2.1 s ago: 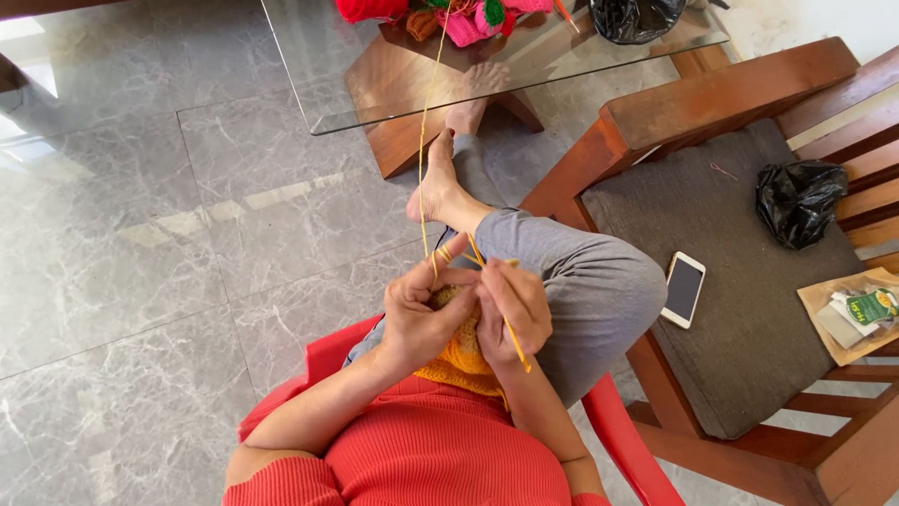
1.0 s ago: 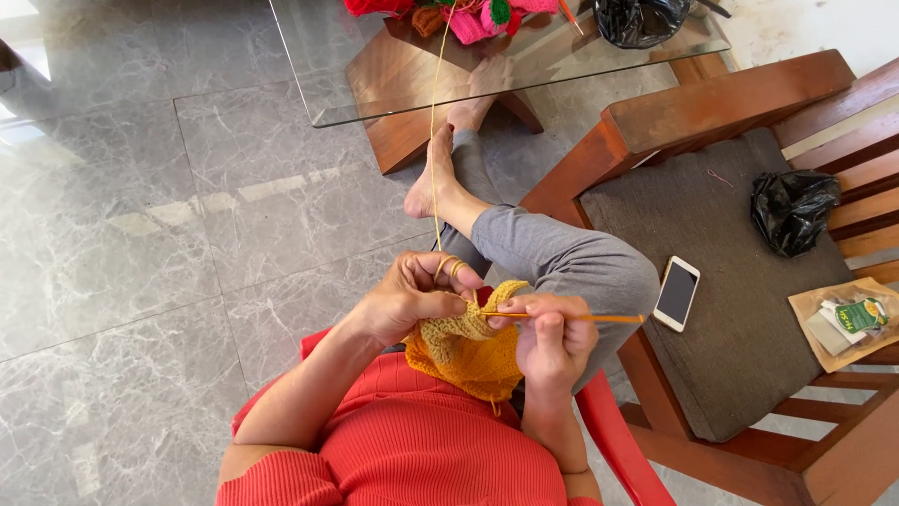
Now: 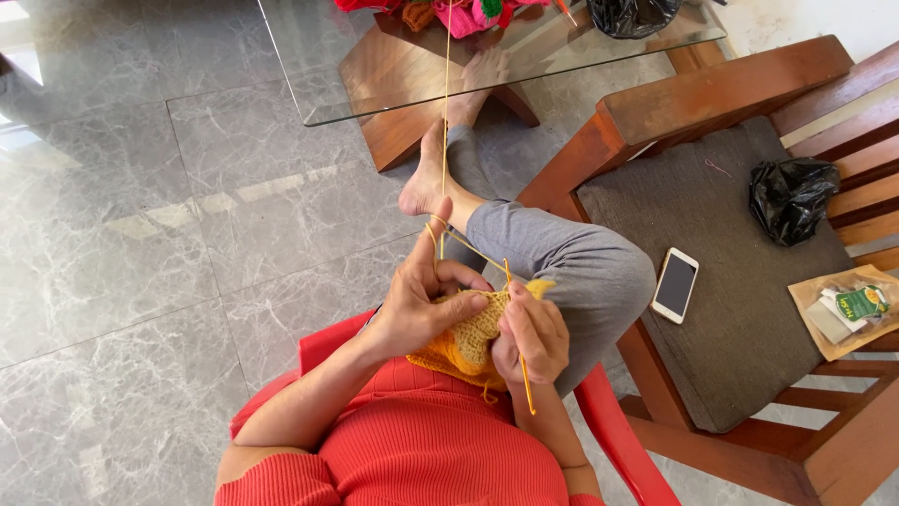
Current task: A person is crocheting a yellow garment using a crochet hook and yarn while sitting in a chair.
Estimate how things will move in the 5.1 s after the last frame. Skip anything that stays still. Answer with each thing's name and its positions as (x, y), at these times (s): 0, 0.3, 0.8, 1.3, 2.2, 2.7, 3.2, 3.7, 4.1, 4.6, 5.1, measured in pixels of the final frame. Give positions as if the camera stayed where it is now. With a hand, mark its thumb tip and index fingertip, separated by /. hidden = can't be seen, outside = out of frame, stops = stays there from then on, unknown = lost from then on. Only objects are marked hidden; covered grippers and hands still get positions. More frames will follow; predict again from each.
orange crochet hook: (518, 337) (548, 304) (570, 301) (513, 317) (557, 301) (544, 333) (520, 325) (561, 320) (530, 322) (518, 313) (551, 336)
left hand: (486, 305)/(444, 205) (485, 305)/(446, 202) (439, 275)/(438, 295) (488, 303)/(459, 212) (479, 315)/(482, 236) (479, 307)/(485, 239) (486, 306)/(477, 227) (477, 302)/(481, 235) (491, 307)/(482, 235) (488, 304)/(478, 232) (478, 304)/(484, 252)
right hand: (501, 316)/(505, 304) (552, 308)/(532, 296) (575, 300)/(555, 294) (500, 296)/(502, 287) (563, 299)/(544, 298) (512, 312)/(504, 303) (499, 311)/(497, 294) (562, 318)/(543, 315) (516, 303)/(506, 299) (504, 305)/(500, 289) (543, 326)/(532, 317)

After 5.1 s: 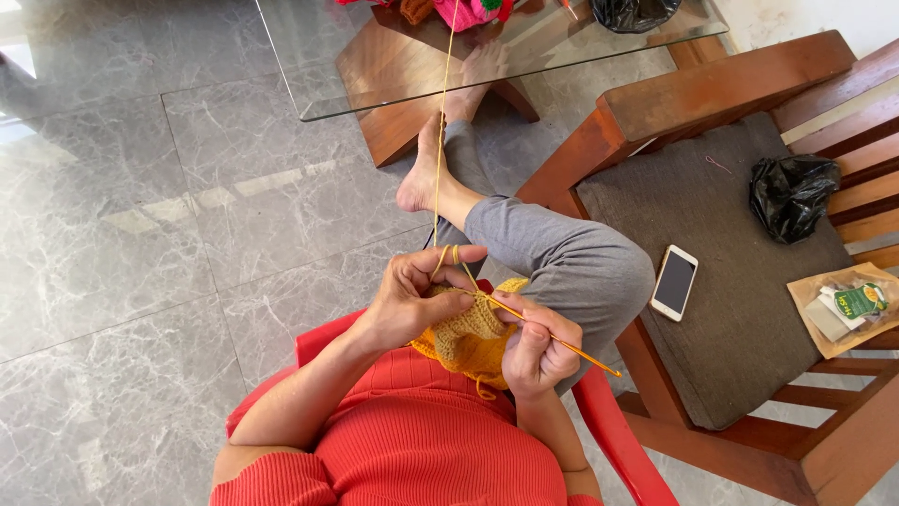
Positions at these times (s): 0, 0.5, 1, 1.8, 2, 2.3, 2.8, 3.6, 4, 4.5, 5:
orange crochet hook: (551, 335) (545, 350) (549, 339) (506, 322) (506, 307) (518, 309) (529, 322) (551, 311) (534, 306) (576, 299) (547, 305)
left hand: (477, 302)/(483, 250) (472, 302)/(478, 244) (472, 300)/(476, 257) (487, 304)/(479, 241) (485, 306)/(467, 227) (486, 308)/(479, 240) (477, 302)/(472, 239) (460, 316)/(476, 289) (484, 327)/(498, 268) (436, 309)/(443, 321) (457, 276)/(456, 277)
right hand: (543, 324)/(532, 315) (535, 340)/(526, 328) (549, 333)/(535, 324) (484, 301)/(491, 290) (494, 307)/(494, 291) (495, 298)/(495, 287) (515, 310)/(509, 294) (567, 314)/(539, 312) (536, 302)/(520, 299) (587, 296)/(562, 298) (552, 298)/(535, 305)

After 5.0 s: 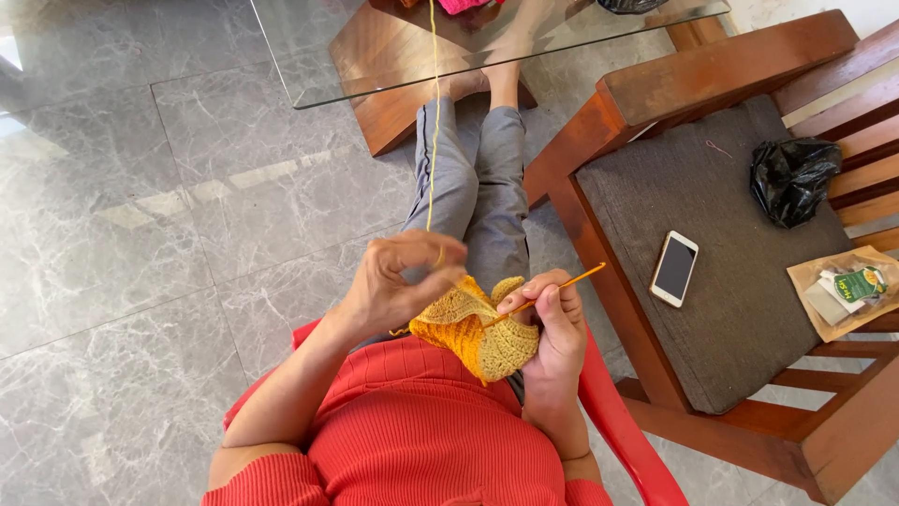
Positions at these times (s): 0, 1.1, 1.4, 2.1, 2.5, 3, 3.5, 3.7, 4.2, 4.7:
orange crochet hook: (548, 294) (556, 349) (551, 277) (559, 288) (506, 325) (541, 331) (560, 306) (558, 293) (556, 307) (529, 310)
left hand: (457, 266)/(455, 267) (495, 331)/(484, 225) (489, 326)/(469, 214) (478, 313)/(480, 227) (478, 289)/(465, 214) (482, 305)/(479, 230) (475, 309)/(494, 248) (478, 307)/(497, 246) (472, 297)/(489, 250) (485, 302)/(481, 238)
right hand: (553, 287)/(536, 294) (538, 331)/(530, 316) (562, 275)/(540, 274) (560, 283)/(543, 286) (486, 302)/(490, 290) (532, 323)/(516, 307) (561, 301)/(539, 304) (564, 288)/(542, 293) (554, 295)/(538, 298) (512, 292)/(501, 286)

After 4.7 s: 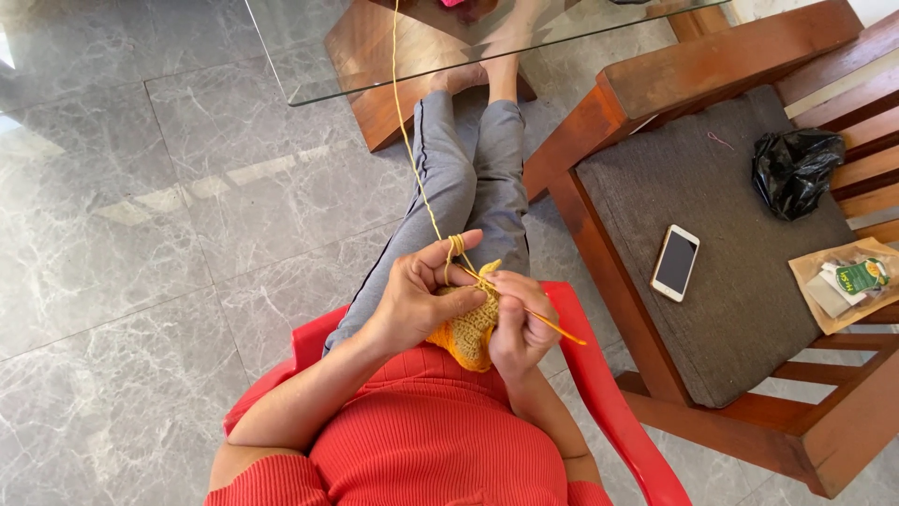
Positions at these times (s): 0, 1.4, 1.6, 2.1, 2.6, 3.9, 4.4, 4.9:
orange crochet hook: (527, 309) (545, 311) (547, 316) (517, 324) (547, 315) (543, 356) (528, 363) (518, 352)
left hand: (482, 301)/(478, 236) (479, 303)/(486, 246) (485, 309)/(487, 242) (490, 306)/(483, 238) (480, 298)/(478, 237) (466, 308)/(482, 264) (475, 300)/(484, 248) (489, 316)/(493, 250)
right hand: (509, 291)/(498, 285) (543, 300)/(528, 297) (542, 304)/(527, 300) (492, 296)/(498, 288) (533, 306)/(521, 291) (536, 358)/(528, 334) (513, 363)/(518, 335) (496, 350)/(508, 327)

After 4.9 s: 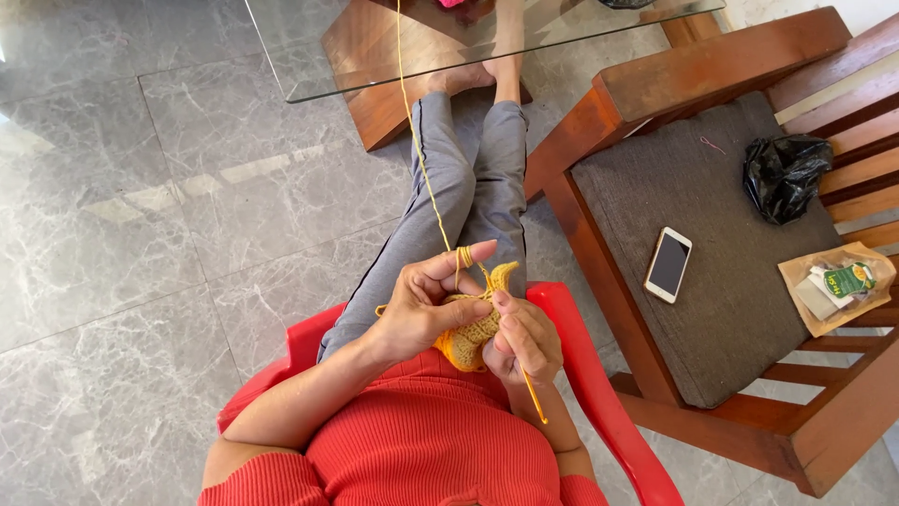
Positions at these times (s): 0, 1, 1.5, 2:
orange crochet hook: (517, 349) (515, 324) (512, 319) (501, 326)
left hand: (489, 313)/(493, 248) (492, 308)/(492, 252) (490, 305)/(477, 228) (482, 295)/(469, 218)
right hand: (495, 347)/(507, 325) (500, 317)/(500, 300) (495, 311)/(501, 295) (490, 318)/(493, 304)

